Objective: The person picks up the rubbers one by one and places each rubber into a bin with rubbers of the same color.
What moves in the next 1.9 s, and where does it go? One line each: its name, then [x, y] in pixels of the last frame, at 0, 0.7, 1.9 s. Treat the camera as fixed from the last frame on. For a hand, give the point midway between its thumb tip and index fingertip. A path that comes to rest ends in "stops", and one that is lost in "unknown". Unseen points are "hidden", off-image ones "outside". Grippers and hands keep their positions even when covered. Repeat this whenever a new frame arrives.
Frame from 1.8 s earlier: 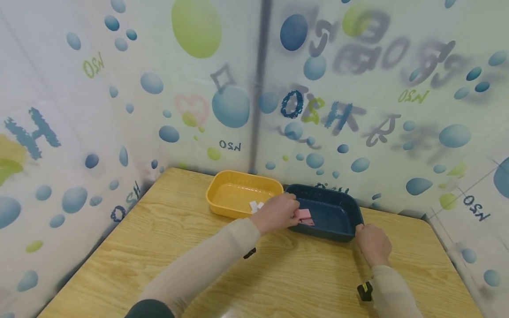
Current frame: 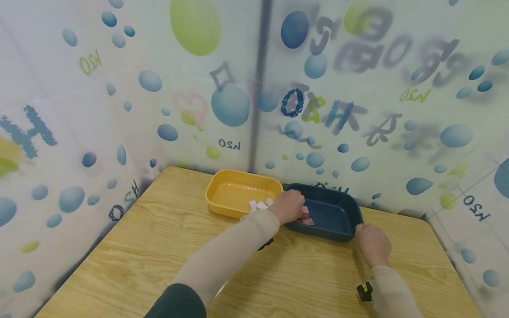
pink rubber: [305, 209] [303, 214] [292, 212]
left hand: [298, 210] [293, 210] [226, 184]
right hand: [359, 236] [359, 236] [362, 220]

